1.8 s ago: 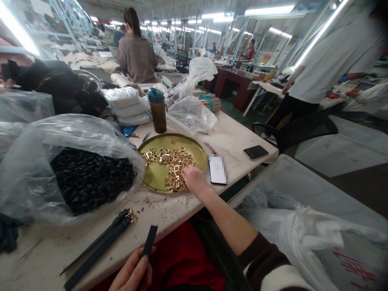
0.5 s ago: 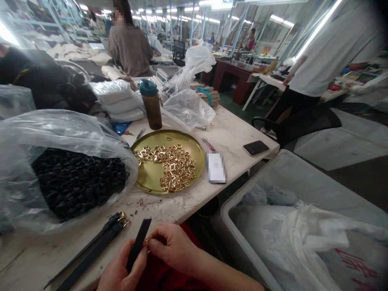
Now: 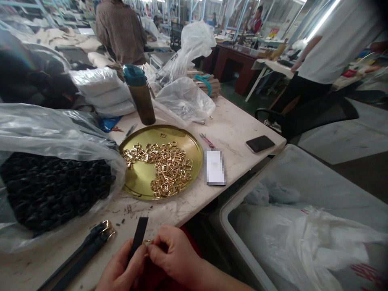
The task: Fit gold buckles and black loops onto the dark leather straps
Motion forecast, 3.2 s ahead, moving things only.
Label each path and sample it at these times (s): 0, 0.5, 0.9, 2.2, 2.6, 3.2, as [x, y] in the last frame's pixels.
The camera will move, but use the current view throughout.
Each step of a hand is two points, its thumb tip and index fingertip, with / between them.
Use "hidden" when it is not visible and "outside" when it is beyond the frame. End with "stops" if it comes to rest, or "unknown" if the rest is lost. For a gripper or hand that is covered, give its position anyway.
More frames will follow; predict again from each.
dark leather strap: [120, 281] outside outside outside [160, 228] [169, 221]
gold buckle: [147, 245] [151, 259] [152, 261] [120, 273] [153, 234] [165, 225]
right hand: [149, 249]/[154, 257] [151, 267]/[145, 255] [151, 265]/[154, 249] [117, 275]/[128, 259] [156, 233]/[154, 230] [170, 216]/[164, 223]

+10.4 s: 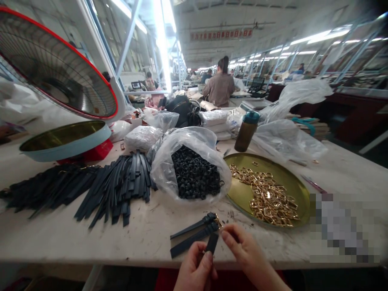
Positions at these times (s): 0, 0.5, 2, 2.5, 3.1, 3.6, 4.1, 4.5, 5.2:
dark leather strap: [211, 246] [202, 248] [220, 278] [225, 290] [227, 281] [227, 279] outside outside [234, 256]
gold buckle: hidden hidden hidden outside [222, 285] [225, 286] outside outside hidden
small black loop: hidden hidden [229, 274] [229, 286] [228, 277] [229, 277] [234, 289] outside hidden
left hand: [213, 249]/[212, 256] [205, 229]/[202, 240] [220, 283]/outside outside/[227, 288] outside/[228, 271] [230, 290]/[230, 268] outside/[234, 278] outside/[225, 273] [218, 253]/[219, 236]
right hand: [222, 232]/[221, 240] [214, 195]/[212, 195] [233, 275]/[225, 268] [231, 289]/[223, 283] [228, 286]/[225, 281] [231, 269]/[229, 271] [237, 282]/[228, 289] outside [245, 254]/[235, 241]

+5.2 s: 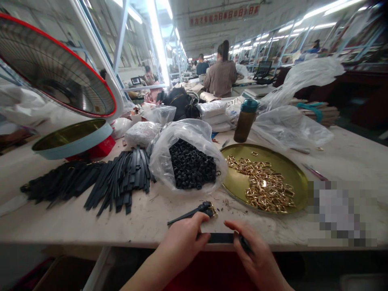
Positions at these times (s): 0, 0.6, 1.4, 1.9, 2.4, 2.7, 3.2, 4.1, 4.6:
dark leather strap: [223, 238] [237, 215] [248, 267] [231, 278] [222, 250] [234, 257] [231, 264] [210, 290] [211, 281]
gold buckle: hidden hidden hidden hidden hidden [247, 241] [240, 256] [224, 290] [224, 281]
small black loop: hidden [220, 171] [232, 238] [213, 253] [218, 247] [241, 254] [235, 261] [217, 289] [218, 280]
left hand: [207, 235]/[210, 221] [226, 176]/[222, 175] [233, 245]/[226, 239] [222, 255]/[220, 254] [214, 233]/[212, 232] [206, 266]/[210, 257] [223, 274]/[231, 266] outside/[219, 290] outside/[221, 285]
right hand: [234, 236]/[225, 225] [235, 210]/[231, 216] [240, 253]/[241, 262] [225, 262]/[215, 247] [227, 259]/[217, 238] [253, 230]/[242, 220] [253, 240]/[232, 230] [224, 289]/[223, 288] [218, 279]/[222, 273]

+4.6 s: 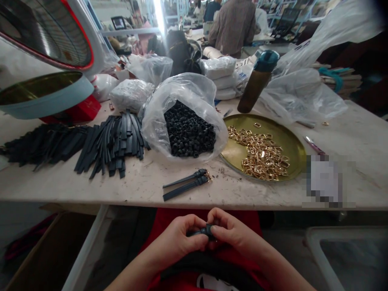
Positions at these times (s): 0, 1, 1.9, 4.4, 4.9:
dark leather strap: [201, 232] [208, 259] [196, 230] hidden hidden
small black loop: [208, 231] [210, 258] [204, 229] hidden hidden
left hand: [208, 242]/[210, 235] [205, 261]/[209, 244] [202, 233]/[196, 238] [129, 131]/[131, 127] [137, 142]/[136, 143]
right hand: [208, 231]/[211, 227] [215, 260]/[209, 251] [212, 226]/[218, 233] unknown

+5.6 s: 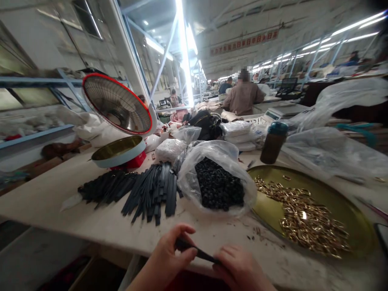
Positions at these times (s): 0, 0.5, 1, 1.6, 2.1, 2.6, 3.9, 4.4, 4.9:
dark leather strap: [199, 253] [216, 257] [209, 259] [229, 263] [233, 265] [243, 259] [235, 248] [237, 255] [243, 283]
small black loop: hidden [230, 210] [232, 214] [245, 249] [243, 255] [240, 261] hidden hidden hidden
gold buckle: hidden hidden hidden hidden hidden hidden [248, 255] [255, 254] [249, 276]
left hand: [195, 253]/[196, 236] [219, 243]/[220, 244] [217, 244]/[222, 238] [229, 264]/[236, 268] [230, 268]/[231, 283] [239, 261]/[235, 250] [242, 253]/[243, 257] [242, 260]/[243, 274] [249, 286]/outside
right hand: [215, 269]/[213, 268] [232, 212]/[231, 213] [231, 216]/[234, 214] [245, 246]/[246, 252] [244, 254]/[241, 252] [239, 262]/[240, 265] [255, 272]/[240, 243] [256, 254]/[254, 250] [252, 272]/[251, 276]

